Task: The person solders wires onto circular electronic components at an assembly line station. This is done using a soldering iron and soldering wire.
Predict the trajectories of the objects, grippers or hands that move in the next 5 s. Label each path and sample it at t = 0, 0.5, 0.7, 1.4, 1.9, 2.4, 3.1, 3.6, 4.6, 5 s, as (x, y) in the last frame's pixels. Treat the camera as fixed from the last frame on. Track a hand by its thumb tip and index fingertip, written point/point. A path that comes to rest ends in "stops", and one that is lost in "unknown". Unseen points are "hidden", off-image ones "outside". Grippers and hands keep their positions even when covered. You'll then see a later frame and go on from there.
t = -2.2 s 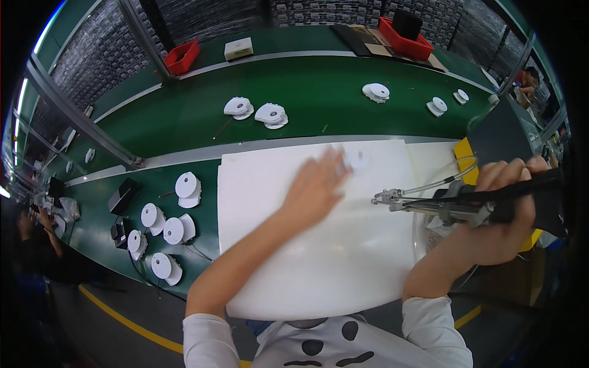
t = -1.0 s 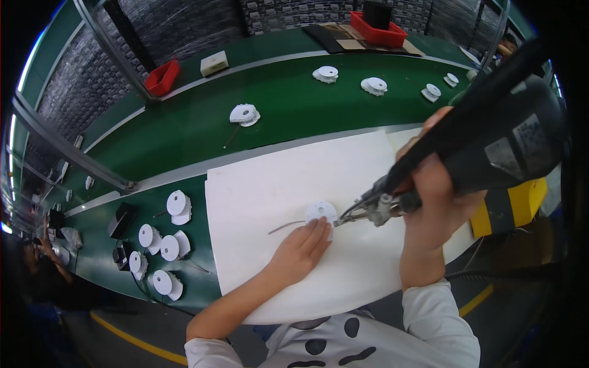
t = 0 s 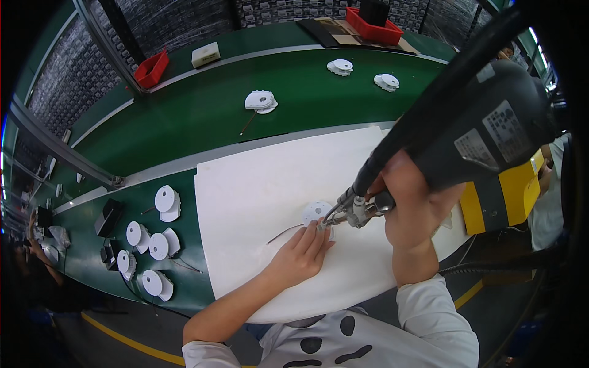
black electric screwdriver: (437, 152) (486, 182) (474, 175) (435, 156) (504, 162) (503, 160) (482, 168) (467, 167) (462, 171) (448, 157)
white round component: (318, 216) (343, 228) (340, 228) (336, 228) (258, 120) (287, 88) stops
white round component: (260, 101) (260, 101) (260, 101) (260, 101) (260, 101) (350, 112) (286, 272) (332, 223) (328, 218) (328, 219)
left hand: (329, 241)/(325, 230) (335, 254)/(338, 238) (332, 252)/(338, 236) (331, 252)/(335, 237) (261, 142)/(255, 124) (318, 117)/(312, 117) (264, 279)/(257, 267) (331, 246)/(329, 230) (333, 246)/(333, 232) (333, 246)/(335, 229)
right hand: (390, 156)/(411, 114) (455, 157)/(460, 125) (449, 155)/(450, 120) (377, 157)/(397, 113) (486, 131)/(493, 116) (471, 130)/(490, 117) (458, 139)/(470, 113) (425, 161)/(438, 113) (406, 160)/(431, 118) (406, 150)/(427, 121)

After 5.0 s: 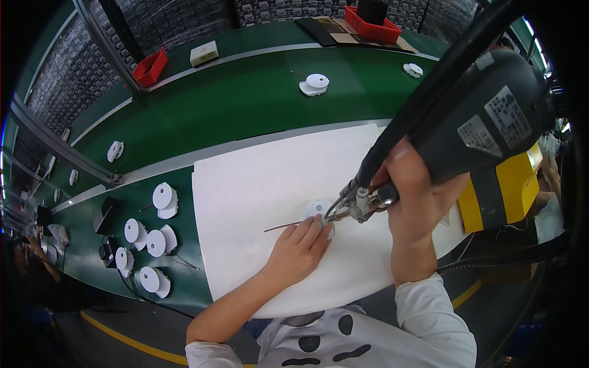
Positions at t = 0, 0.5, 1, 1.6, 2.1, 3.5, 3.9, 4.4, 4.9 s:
black electric screwdriver: (434, 149) (423, 153) (450, 161) (415, 159) (452, 167) (437, 168) (412, 159) (457, 171) (429, 157)
white round component: (319, 214) (314, 216) (334, 226) (327, 227) (376, 86) stops
white round component: (165, 200) (165, 200) (165, 200) (165, 200) (165, 200) (310, 216) (311, 215) (329, 219) (330, 219)
left hand: (326, 242)/(328, 225) (322, 243)/(325, 227) (327, 249)/(333, 235) (320, 252)/(332, 234) (248, 197)/(212, 167) (316, 244)/(318, 227) (311, 247)/(319, 228) (325, 247)/(329, 232) (324, 245)/(330, 232)
right hand: (391, 143)/(413, 115) (380, 153)/(401, 110) (411, 145)/(424, 103) (365, 164)/(383, 116) (465, 145)/(472, 116) (384, 155)/(407, 115) (361, 161)/(384, 119) (433, 145)/(439, 116) (383, 142)/(397, 106)

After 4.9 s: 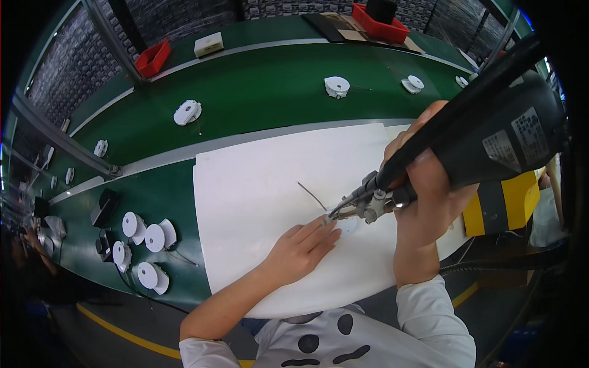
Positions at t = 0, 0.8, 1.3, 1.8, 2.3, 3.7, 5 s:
black electric screwdriver: (453, 164) (488, 171) (491, 173) (483, 166) (461, 166) (460, 168) (479, 188)
white round component: (341, 221) (294, 99) stops
white round component: (188, 112) (188, 112) (289, 152) (317, 238) (335, 210) (345, 226) (252, 64)
left hand: (330, 245)/(337, 232) (244, 124)/(221, 109) (248, 132)/(248, 152) (297, 255)/(303, 239) (331, 241)/(331, 228) (324, 250)/(341, 234) (170, 242)/(165, 210)
right hand: (408, 145)/(422, 108) (490, 145)/(499, 123) (477, 139)/(484, 116) (451, 145)/(463, 108) (414, 156)/(441, 104) (407, 160)/(430, 113) (478, 156)/(486, 114)

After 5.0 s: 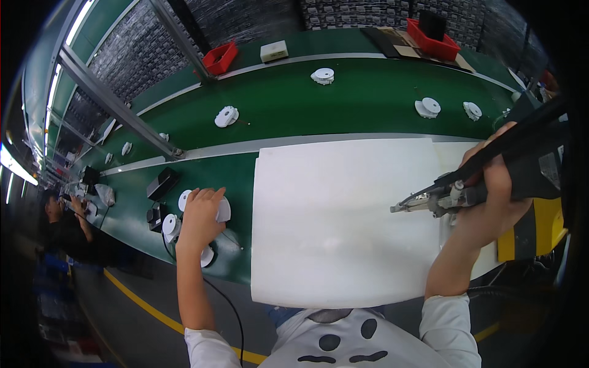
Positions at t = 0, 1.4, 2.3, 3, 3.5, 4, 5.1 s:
black electric screwdriver: (492, 184) (474, 173) (491, 180) (463, 162) (489, 183) (495, 182) (457, 167)
white round component: (217, 210) (367, 201) (380, 203) (377, 190) (375, 151) (374, 102) (374, 102)
white round component: (226, 116) (226, 116) (226, 116) (226, 116) (226, 116) (315, 104) (360, 200)
left hand: (222, 221)/(224, 192) (355, 248)/(368, 229) (368, 248)/(375, 233) (360, 247)/(375, 227) (361, 188)/(362, 158) (300, 114)/(298, 114) (354, 240)/(363, 226)
right hand: (489, 153)/(499, 122) (436, 152)/(455, 122) (472, 154)/(476, 128) (427, 146)/(438, 122) (516, 162)/(513, 134) (493, 160)/(496, 143) (423, 150)/(439, 122)

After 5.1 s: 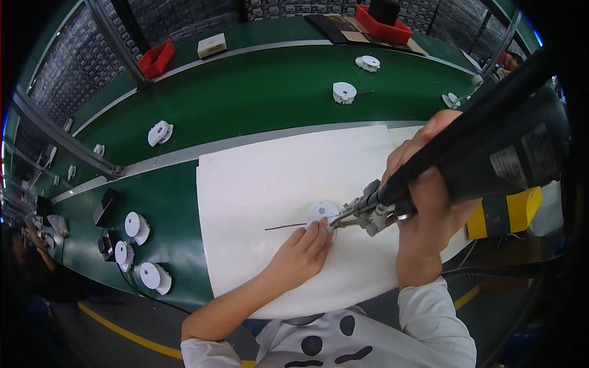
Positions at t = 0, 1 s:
black electric screwdriver: (460, 179) (486, 182)
white round component: (323, 216) (347, 226)
right hand: (414, 158)/(431, 116) (465, 157)/(466, 127)

